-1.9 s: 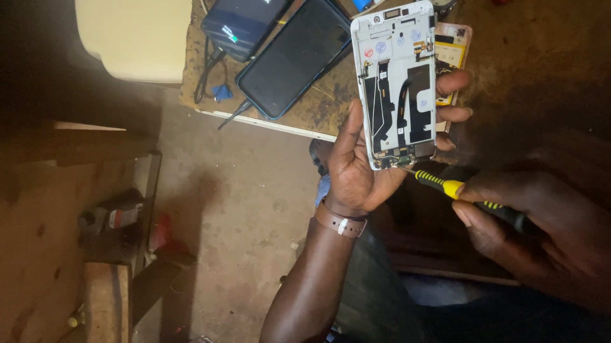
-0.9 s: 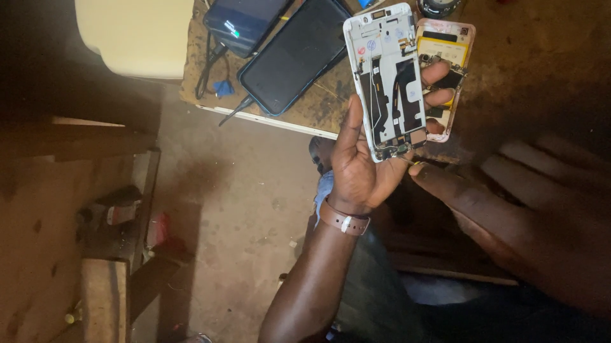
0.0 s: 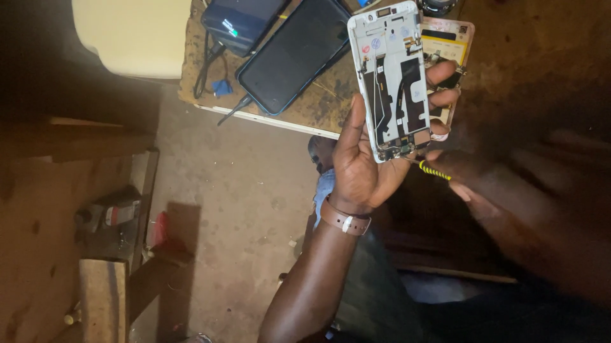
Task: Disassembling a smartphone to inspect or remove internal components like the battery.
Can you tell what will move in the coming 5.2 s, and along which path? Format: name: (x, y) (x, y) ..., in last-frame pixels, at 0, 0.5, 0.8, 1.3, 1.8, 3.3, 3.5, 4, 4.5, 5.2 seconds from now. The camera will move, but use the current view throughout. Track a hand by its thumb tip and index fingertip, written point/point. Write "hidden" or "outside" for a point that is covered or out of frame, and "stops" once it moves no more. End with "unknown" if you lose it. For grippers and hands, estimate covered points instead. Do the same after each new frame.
yellow and black screwdriver: (444, 175) (443, 176) (448, 173) (432, 168) (426, 166) (433, 165) (445, 175) (447, 173) (431, 166) (435, 168)
right hand: (458, 191)/(437, 161) (474, 191)/(438, 165) (459, 191)/(443, 156) (467, 190)/(443, 169) (467, 193)/(430, 171) (463, 189)/(438, 173) (445, 201)/(441, 165) (456, 191)/(441, 162) (465, 188)/(441, 170) (485, 184)/(447, 172)

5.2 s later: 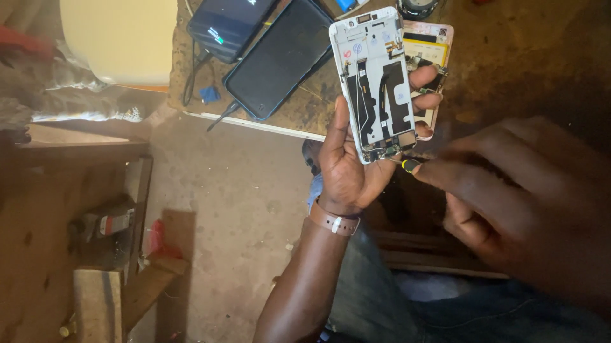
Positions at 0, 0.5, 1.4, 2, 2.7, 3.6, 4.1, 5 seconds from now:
yellow and black screwdriver: (411, 166) (498, 174) (438, 161) (419, 165) (425, 161) (429, 147) (424, 149) (430, 152)
left hand: (340, 100)/(398, 61) (342, 100)/(405, 54) (344, 100)/(410, 62) (346, 99)/(410, 63) (345, 100)/(410, 63) (356, 103)/(407, 70) (357, 104)/(409, 72) (355, 104)/(412, 73)
right hand: (459, 180)/(423, 170) (484, 188)/(476, 159) (422, 170)/(413, 157) (410, 174)/(402, 157) (414, 170)/(404, 152) (411, 164)/(410, 142) (413, 164)/(413, 144) (412, 170)/(409, 152)

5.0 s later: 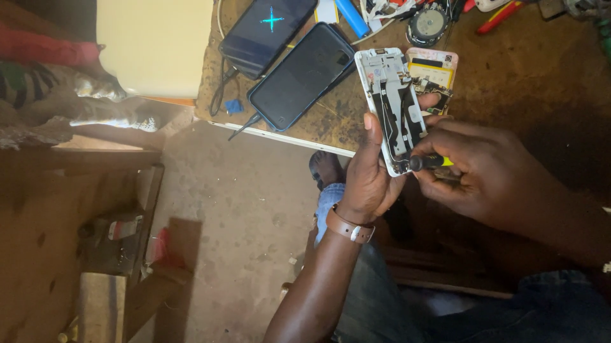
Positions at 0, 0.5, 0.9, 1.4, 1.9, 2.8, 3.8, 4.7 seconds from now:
yellow and black screwdriver: (435, 162) (433, 161) (421, 174) (410, 194) (484, 170) (446, 189) (427, 179) (453, 178)
left hand: (368, 117)/(419, 92) (375, 122)/(401, 90) (376, 115)/(438, 110) (386, 114)/(458, 126) (351, 112)/(410, 73) (351, 114)/(416, 78) (355, 113)/(412, 84) (356, 113)/(420, 91)
right hand: (419, 179)/(416, 162) (420, 177)/(426, 164) (423, 183)/(419, 172) (413, 195)/(409, 188) (498, 175)/(476, 155) (448, 203)/(438, 175) (436, 188)/(429, 167) (451, 189)/(434, 157)

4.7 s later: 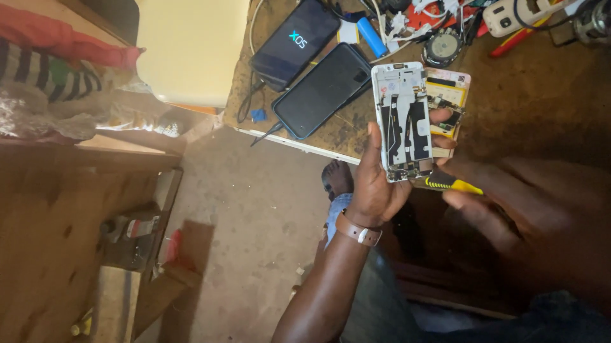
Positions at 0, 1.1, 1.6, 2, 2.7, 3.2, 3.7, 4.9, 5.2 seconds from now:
yellow and black screwdriver: (460, 186) (441, 185) (458, 193) (460, 190) (522, 161) (563, 88) (544, 70) stops
black tweezers: hidden hidden outside outside hidden hidden hidden outside (603, 166)
left hand: (371, 125)/(432, 108) (373, 126)/(433, 106) (376, 125)/(439, 109) (378, 125)/(440, 106) (376, 127)/(432, 94) (375, 131)/(443, 101) (374, 129)/(445, 100) (382, 129)/(432, 102) (373, 126)/(424, 98)
right hand: (458, 196)/(443, 166) (455, 194)/(446, 174) (474, 200)/(452, 189) (465, 205)/(459, 187) (560, 155)/(554, 142) (577, 97)/(578, 73) (563, 85)/(572, 51) outside outside

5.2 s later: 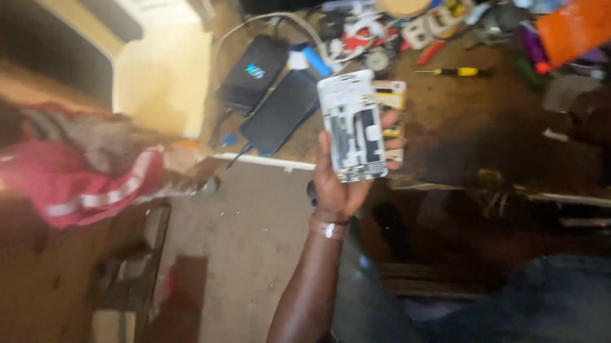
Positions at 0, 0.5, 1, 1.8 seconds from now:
black tweezers: (530, 143) (475, 157) (401, 174) (389, 183)
left hand: (323, 133)/(361, 105) (322, 131)/(365, 100) (324, 131)/(371, 102) (329, 132)/(383, 108)
right hand: (559, 124)/(556, 127) (470, 124)/(447, 96) (399, 187)/(391, 171) (387, 193)/(385, 181)

